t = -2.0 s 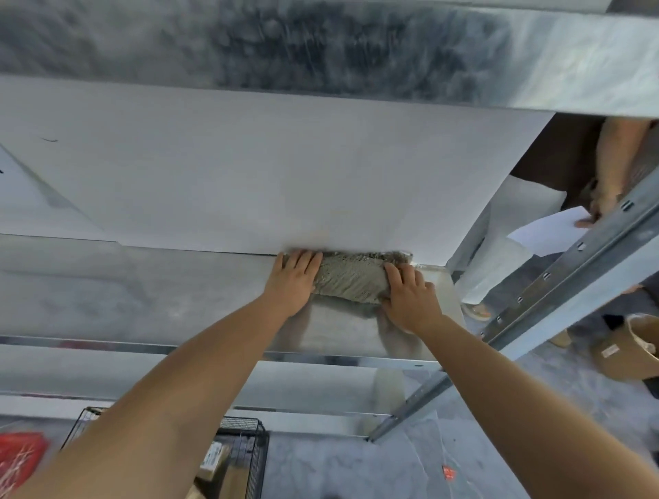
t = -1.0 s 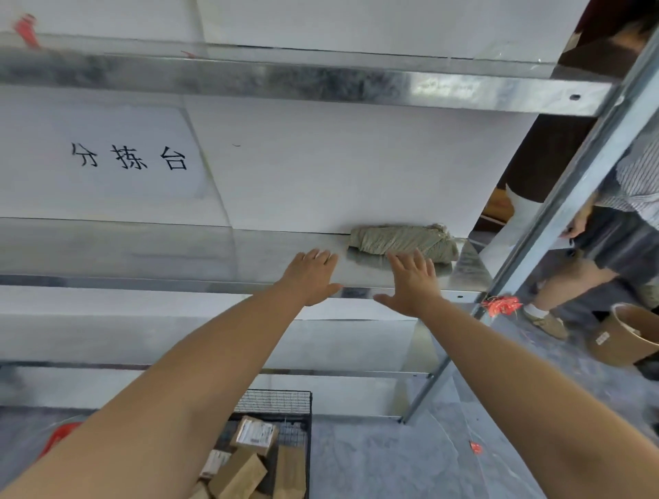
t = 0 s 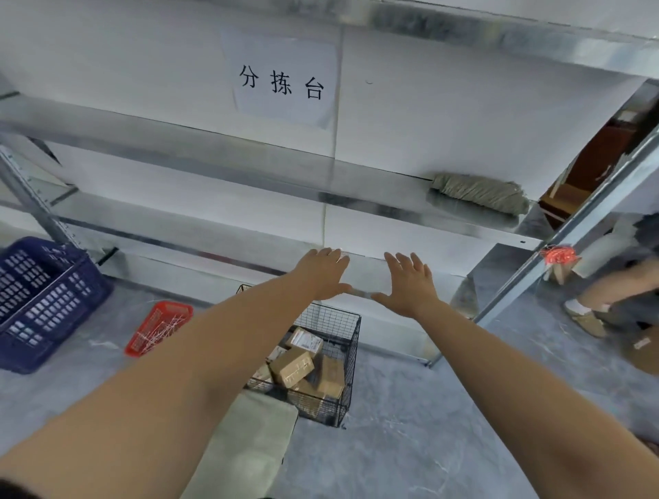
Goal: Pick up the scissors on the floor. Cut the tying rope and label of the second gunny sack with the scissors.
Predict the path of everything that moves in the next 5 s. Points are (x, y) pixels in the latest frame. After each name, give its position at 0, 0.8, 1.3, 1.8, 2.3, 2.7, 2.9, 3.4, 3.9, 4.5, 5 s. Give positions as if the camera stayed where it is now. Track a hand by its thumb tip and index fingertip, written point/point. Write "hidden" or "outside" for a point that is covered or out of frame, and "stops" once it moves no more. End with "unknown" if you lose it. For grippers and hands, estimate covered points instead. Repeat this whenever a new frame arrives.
green-handled utility knife: hidden outside outside outside outside outside outside (208, 489) (175, 423) (204, 441) (231, 482)
filled green gunny sack: (245, 448) (245, 448) (245, 448) (245, 448) (245, 448) (245, 448) (245, 448) (245, 448) (242, 435) (239, 435) (247, 446)
white zip tie: hidden hidden hidden (163, 406) (163, 406) (163, 406) (163, 406) (163, 406) (163, 406) (192, 399) (202, 436)
left hand: (351, 281)/(346, 250) (204, 419)/(236, 375) outside outside outside outside outside (195, 472)/(208, 449) (151, 429)/(148, 429) (189, 414)/(192, 404) (201, 433)/(200, 423)
right hand: (371, 290)/(388, 249) (221, 443)/(269, 389) outside outside outside outside outside (204, 498)/(216, 476) (166, 433)/(181, 417) (202, 435)/(200, 444) (235, 464)/(229, 473)

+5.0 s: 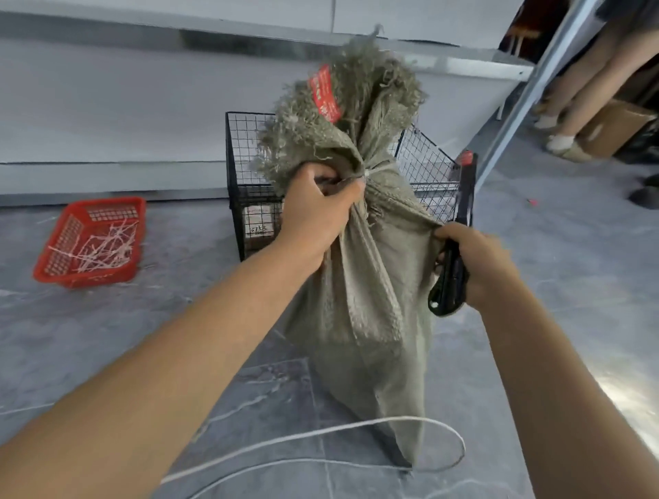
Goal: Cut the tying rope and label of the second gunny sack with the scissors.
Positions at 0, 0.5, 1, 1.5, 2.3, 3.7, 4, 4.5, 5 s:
green-handled utility knife: (456, 247) (446, 254) (472, 242) (482, 259) (492, 279) (473, 280) (467, 278) (458, 275) (408, 273)
filled green gunny sack: (366, 288) (357, 299) (361, 289) (368, 296) (359, 299) (350, 300) (350, 301) (347, 300) (341, 301)
white zip tie: (371, 172) (375, 179) (400, 173) (390, 177) (383, 182) (367, 175) (369, 178) (369, 177) (369, 161)
left hand: (361, 175)/(342, 168) (360, 188)/(358, 172) (385, 182)/(394, 156) (391, 190)/(383, 157) (382, 205)/(381, 153) (360, 196)/(350, 152) (363, 199)/(354, 153) (362, 197)/(356, 153) (359, 189)/(349, 151)
right hand: (431, 234)/(439, 240) (421, 247)/(428, 255) (433, 231)/(447, 236) (440, 241)/(416, 222) (439, 253)/(415, 240) (421, 257)/(401, 253) (418, 253)/(397, 249) (416, 250)/(388, 240) (387, 251)/(366, 238)

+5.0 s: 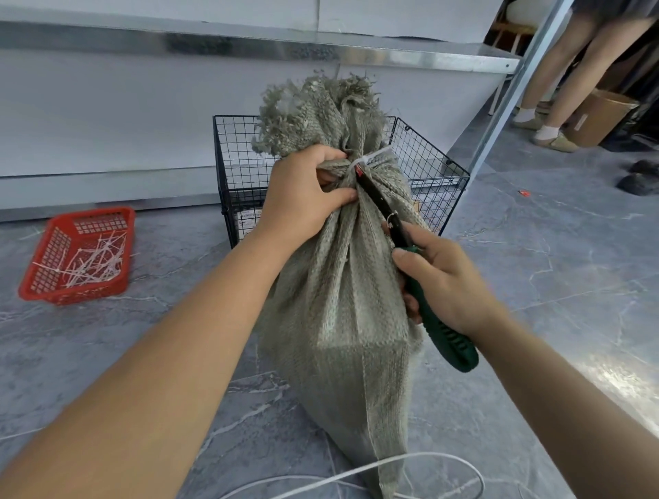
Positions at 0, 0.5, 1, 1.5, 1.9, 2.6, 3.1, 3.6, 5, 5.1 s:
green-handled utility knife: (414, 273) (405, 264) (419, 261) (599, 170) (430, 215) (445, 213) (441, 241) (419, 225) (231, 183) (212, 188)
filled green gunny sack: (342, 303) (345, 302) (355, 307) (357, 309) (357, 308) (366, 311) (363, 296) (354, 287) (262, 343) (262, 343)
white zip tie: (366, 158) (373, 157) (393, 154) hidden hidden hidden hidden (168, 143) (162, 174) (137, 180)
left hand: (357, 188)/(344, 150) (369, 178)/(362, 169) (384, 175)/(382, 167) (378, 195)/(376, 184) (371, 178)/(378, 165) (384, 188)/(379, 152) (330, 173)/(307, 158) (149, 147)/(151, 139) (121, 156)/(127, 148) (105, 173)/(108, 166)
right hand: (390, 251)/(367, 239) (386, 243)/(379, 224) (399, 224)/(407, 250) (559, 81)/(562, 114) (381, 203)/(404, 173) (413, 192)/(409, 189) (433, 189)/(439, 197) (420, 191)/(418, 196) (201, 175)/(209, 180) (178, 179)/(190, 182)

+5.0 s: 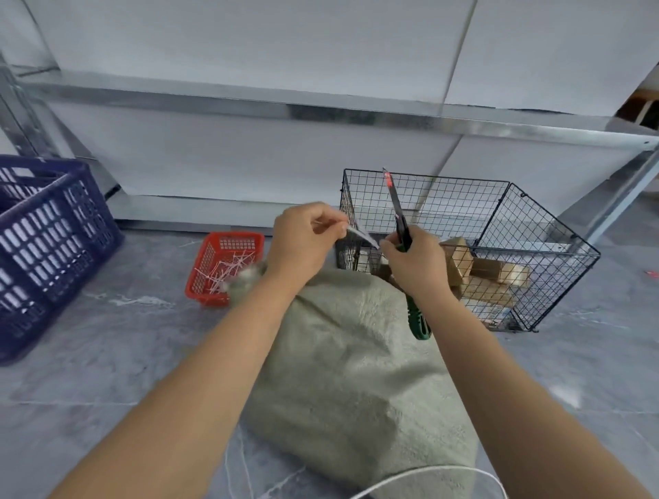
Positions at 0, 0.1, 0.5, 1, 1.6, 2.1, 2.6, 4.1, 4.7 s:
green-handled utility knife: (406, 247) (390, 248) (302, 264) (280, 264) (300, 295) (301, 305) (377, 289) (654, 313) outside
filled green gunny sack: (355, 370) (355, 370) (355, 370) (355, 370) (361, 372) (367, 377) (386, 391) (423, 381) (426, 384)
white zip tie: (361, 236) (341, 237) (241, 247) (207, 248) hidden hidden hidden hidden hidden
left hand: (345, 222)/(351, 218) (323, 229)/(324, 225) (230, 259)/(228, 255) (241, 262)/(224, 249) (244, 305)/(226, 314) (251, 303)/(241, 300) (362, 302)/(367, 300) (569, 318)/(548, 291) (547, 319)/(572, 239)
right hand: (384, 237)/(387, 242) (367, 238)/(371, 241) (284, 258)/(292, 256) (264, 259)/(272, 260) (279, 290)/(291, 290) (282, 301)/(293, 301) (343, 270)/(354, 280) (616, 277)/(633, 288) (624, 297)/(634, 310)

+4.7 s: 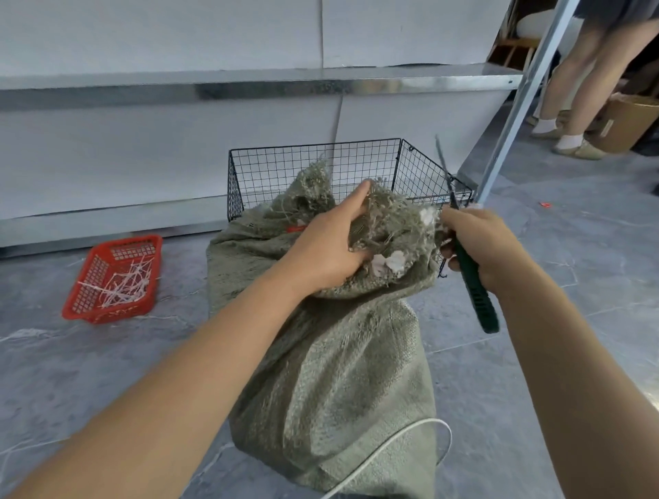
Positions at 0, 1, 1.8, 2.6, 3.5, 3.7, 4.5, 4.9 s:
green-handled utility knife: (463, 247) (454, 218) (435, 219) (444, 232) (418, 252) (411, 252) (447, 236) (455, 228)
filled green gunny sack: (335, 350) (333, 352) (343, 350) (334, 347) (342, 338) (347, 338) (341, 351) (334, 354)
left hand: (367, 255)/(372, 169) (385, 237)/(373, 203) (393, 223)/(404, 170) (380, 218)/(376, 165) (371, 182)/(371, 186) (379, 164)/(377, 177) (411, 254)/(381, 230) (402, 257)/(378, 240)
right hand: (435, 219)/(438, 229) (422, 206)/(421, 201) (398, 169)/(405, 185) (427, 231)/(443, 238) (401, 223)/(406, 235) (392, 230)/(392, 244) (395, 198)/(406, 219) (414, 211)/(414, 216)

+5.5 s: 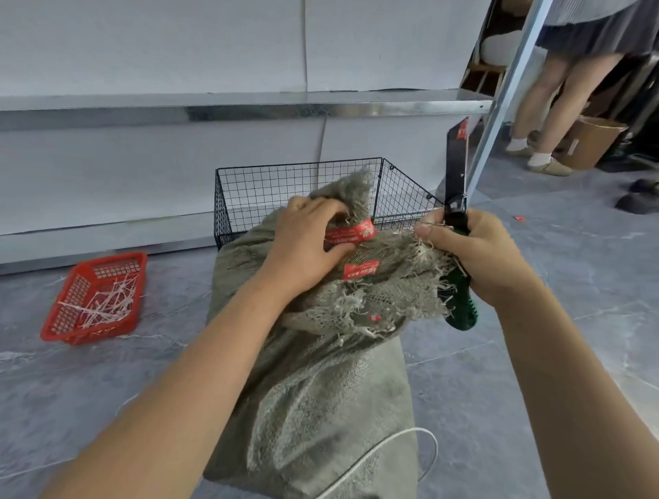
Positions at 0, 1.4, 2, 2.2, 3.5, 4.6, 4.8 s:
green-handled utility knife: (456, 226) (452, 210) (493, 235) (455, 250) (385, 282) (448, 299) (442, 315)
filled green gunny sack: (319, 365) (320, 378) (331, 377) (326, 376) (330, 375) (316, 376) (312, 377)
left hand: (360, 242)/(348, 206) (377, 252)/(382, 230) (387, 248)/(377, 180) (388, 246)/(371, 177) (357, 205)/(355, 221) (350, 312)/(334, 266) (406, 324)/(376, 289)
right hand: (412, 227)/(422, 231) (437, 207)/(419, 196) (460, 230)/(466, 225) (440, 252)/(450, 258) (381, 230)/(377, 246) (426, 280)/(430, 284) (418, 296)/(422, 298)

